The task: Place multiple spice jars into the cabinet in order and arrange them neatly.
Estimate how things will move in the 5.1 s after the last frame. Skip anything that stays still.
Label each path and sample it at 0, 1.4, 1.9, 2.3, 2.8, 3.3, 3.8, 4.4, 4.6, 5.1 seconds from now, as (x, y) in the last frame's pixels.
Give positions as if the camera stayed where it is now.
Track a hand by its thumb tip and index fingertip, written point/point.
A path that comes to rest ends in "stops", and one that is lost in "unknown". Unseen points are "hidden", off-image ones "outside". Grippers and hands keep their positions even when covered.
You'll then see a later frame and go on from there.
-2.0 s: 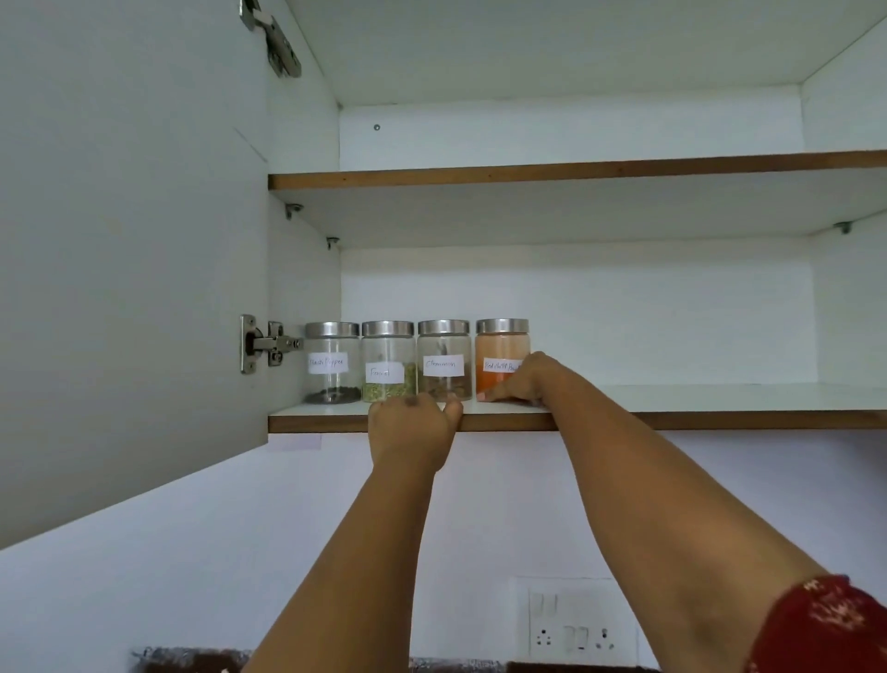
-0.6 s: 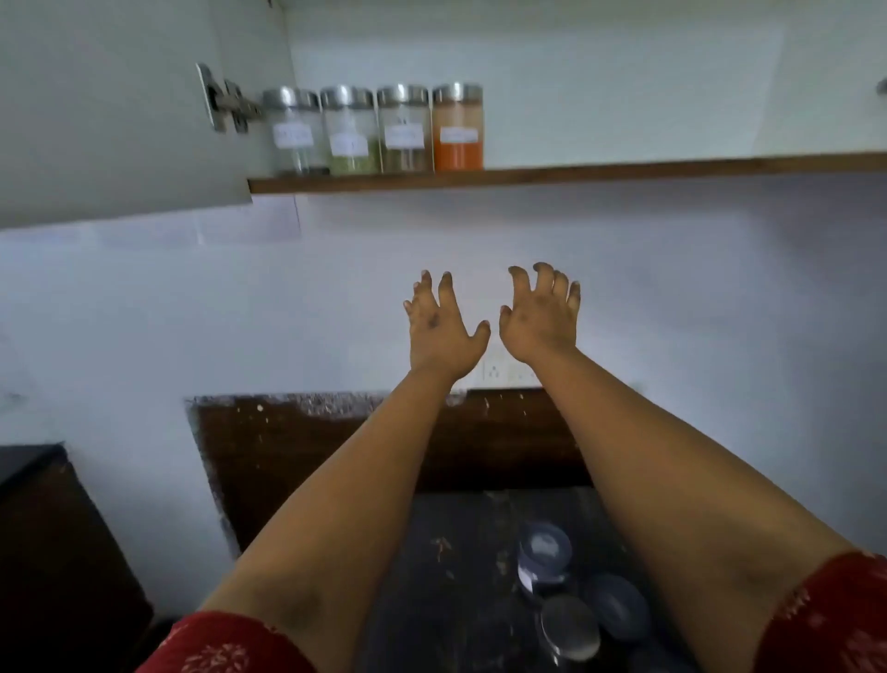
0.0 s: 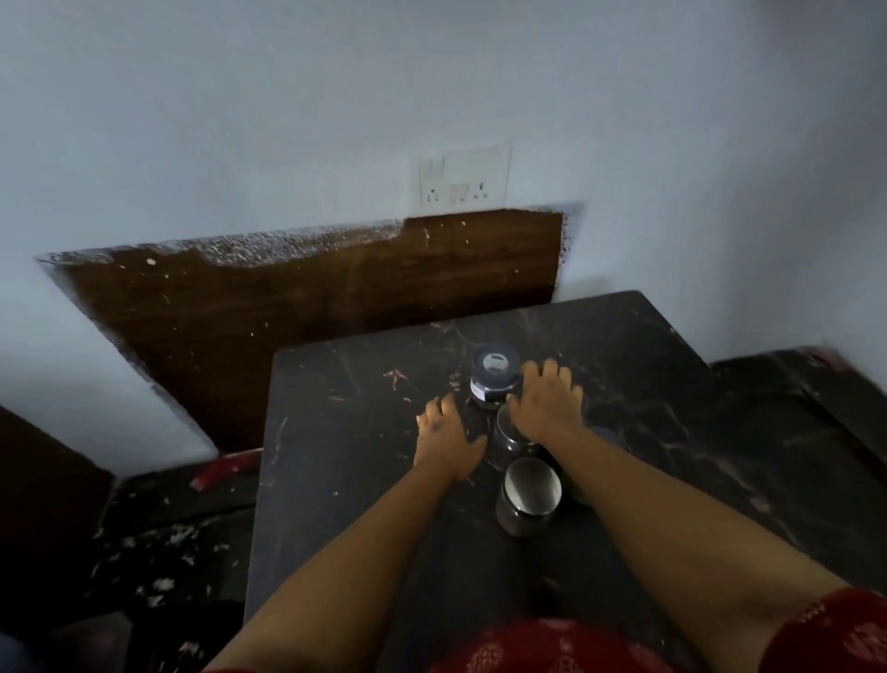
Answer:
steel-lidded jar of cinnamon sticks: (528, 497) (609, 531) (662, 550) (662, 552) (620, 556) (536, 421) (464, 178) outside outside outside
left hand: (484, 438)/(447, 394) (548, 525)/(607, 544) (674, 610)/(638, 521) (672, 621)/(626, 515) (612, 565)/(598, 515) (487, 419)/(528, 420) (436, 190)/(466, 194) outside outside outside
right hand: (510, 393)/(526, 372) (644, 503)/(668, 483) (705, 501)/(650, 498) (705, 504)/(659, 506) (613, 570)/(586, 518) (504, 474)/(542, 402) (424, 242)/(475, 178) outside outside outside

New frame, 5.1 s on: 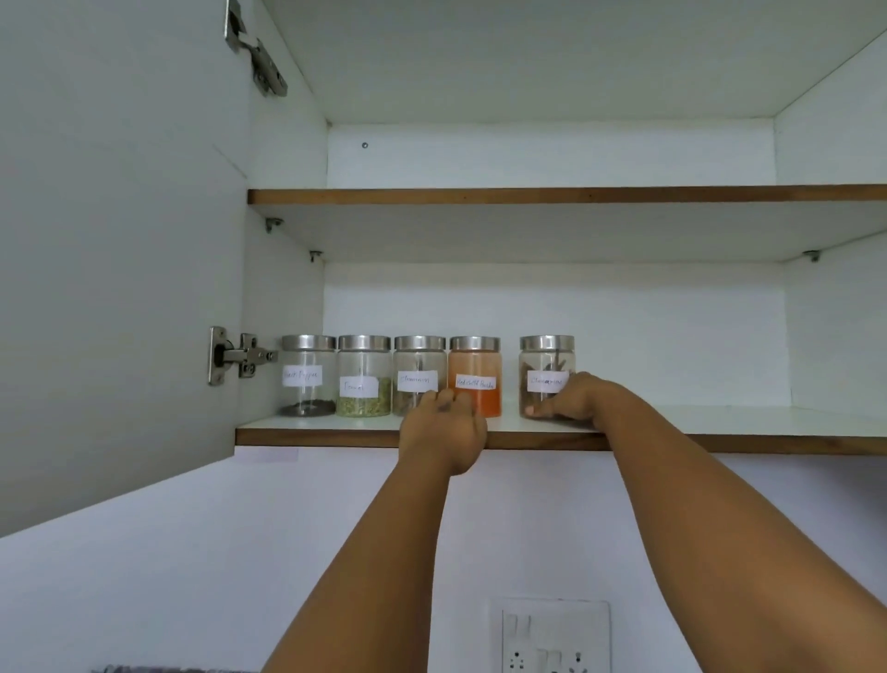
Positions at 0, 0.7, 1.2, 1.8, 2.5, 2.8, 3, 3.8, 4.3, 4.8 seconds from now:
left hand: (475, 404)/(463, 404) (473, 402)/(463, 402) (474, 403)/(464, 405) (484, 420)/(470, 433) outside outside outside outside outside outside
right hand: (521, 417)/(550, 399) (507, 404)/(532, 394) (507, 413)/(560, 387) (550, 420)/(566, 420) outside outside outside outside outside outside

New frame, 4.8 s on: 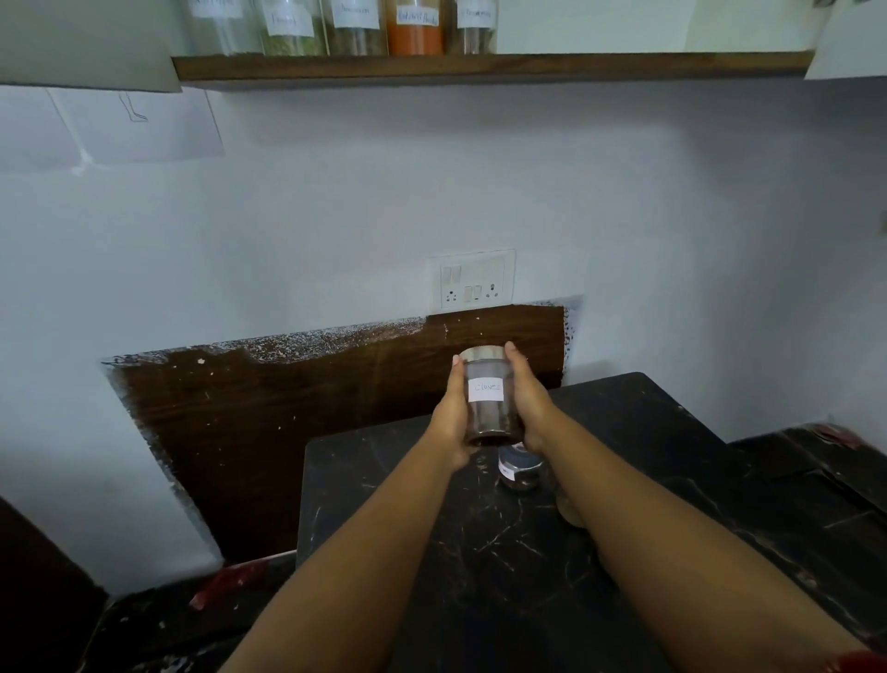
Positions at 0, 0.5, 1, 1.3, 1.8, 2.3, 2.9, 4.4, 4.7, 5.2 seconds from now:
steel-lidded jar of cloves: (488, 394) (495, 378) (502, 292) (546, 106) outside (536, 14) (529, 14) stops
grey-lidded jar of coriander powder: (629, 540) (629, 540) (629, 540) (629, 540) (629, 540) (629, 540) (629, 540) (629, 540) (629, 540) (629, 515)
left hand: (466, 357)/(492, 377) (465, 342)/(501, 361) (467, 275)/(482, 278) (500, 81)/(518, 90) outside (445, 7)/(434, 4) (450, 3)/(438, 6) (536, 283)/(509, 266) (553, 468)/(526, 436) (581, 541)/(560, 510)
right hand: (502, 345)/(477, 379) (523, 334)/(484, 358) (476, 312)/(507, 279) (515, 147)/(571, 63) (543, 27)/outside (530, 49)/(551, 35) (516, 53)/(550, 26) (570, 268)/(585, 251) (600, 419)/(636, 406) (608, 516)/(636, 483)

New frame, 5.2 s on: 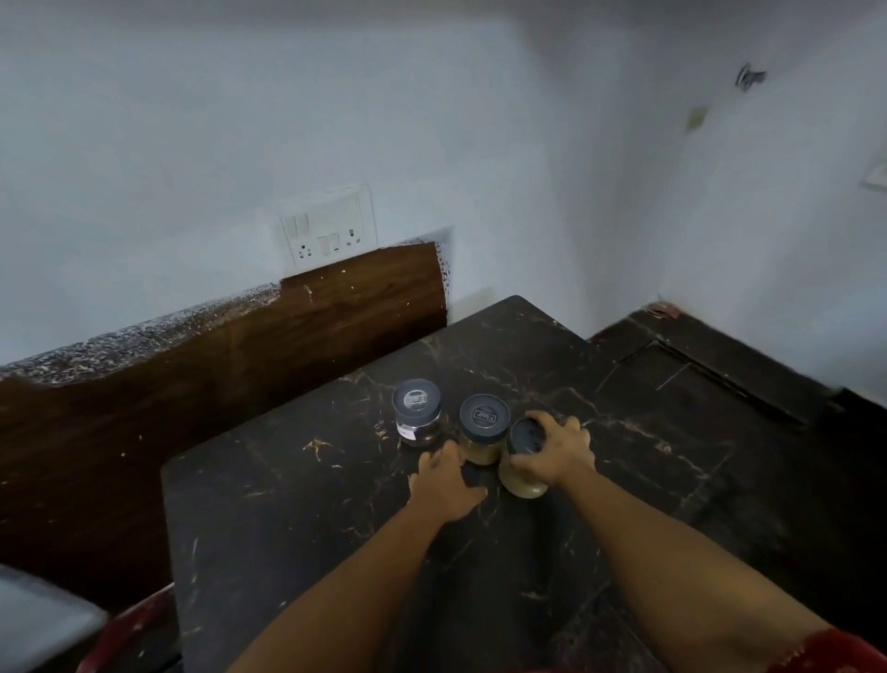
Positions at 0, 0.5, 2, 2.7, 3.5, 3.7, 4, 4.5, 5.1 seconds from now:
grey-lidded jar of coriander powder: (527, 458) (506, 378) (556, 325) (512, 125) outside outside outside outside outside
left hand: (488, 487)/(464, 462) (464, 374)/(529, 397) (590, 347)/(517, 346) (509, 119)/(475, 124) outside outside outside outside (367, 50)/outside
right hand: (509, 455)/(528, 414) (523, 349)/(527, 343) (571, 330)/(542, 326) (501, 166)/(523, 120) outside outside outside outside (441, 58)/(444, 43)

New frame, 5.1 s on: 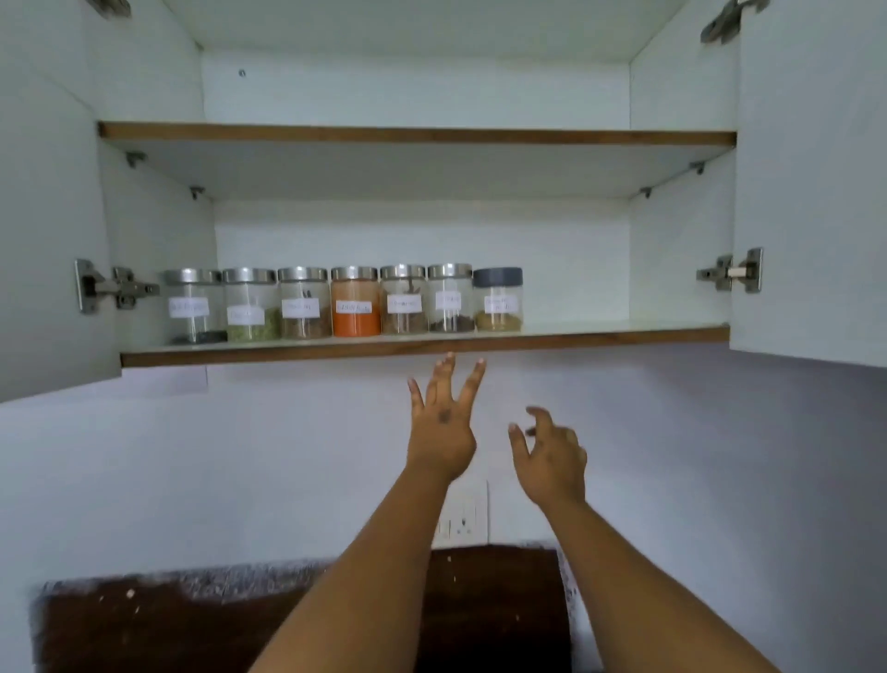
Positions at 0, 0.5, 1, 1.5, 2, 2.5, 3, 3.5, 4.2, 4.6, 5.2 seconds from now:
grey-lidded jar of tan powder: outside outside outside outside outside outside (534, 443) (569, 243) (548, 294) stops
left hand: (450, 419)/(474, 354) outside outside outside outside outside (497, 432)/(534, 444) (504, 282)/(501, 300) (509, 326)/(492, 321) (511, 326)/(491, 322) (500, 559)/(469, 503)
right hand: (516, 423)/(526, 408) outside outside outside outside outside (503, 490)/(546, 431) (538, 280)/(585, 233) (529, 327)/(569, 301) (543, 304)/(592, 289) (502, 552)/(529, 506)

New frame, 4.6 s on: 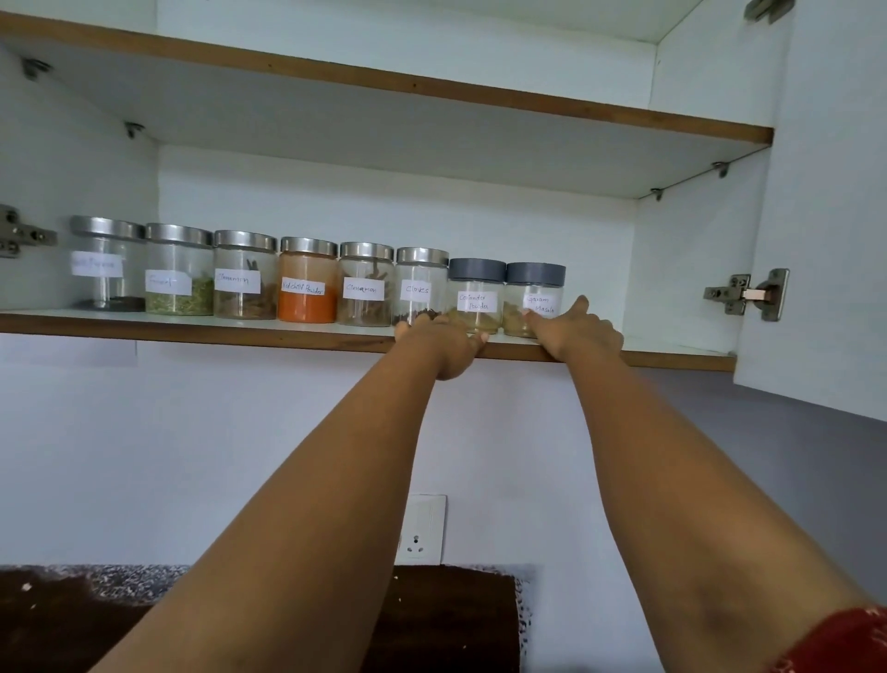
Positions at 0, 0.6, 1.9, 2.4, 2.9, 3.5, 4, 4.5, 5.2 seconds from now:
grey-lidded jar of black pepper: outside outside outside outside outside (572, 325) (598, 307) (590, 304) (590, 304)
left hand: (482, 332)/(462, 324) (438, 611)/(411, 537) outside outside outside (541, 354)/(539, 350) (518, 338)/(495, 324) (514, 344)/(486, 329) (515, 343)/(487, 331)
right hand: (525, 310)/(583, 299) (443, 600)/(481, 545) outside outside outside (531, 365)/(616, 305) (567, 333)/(627, 302) (564, 331)/(625, 309) (562, 335)/(616, 322)

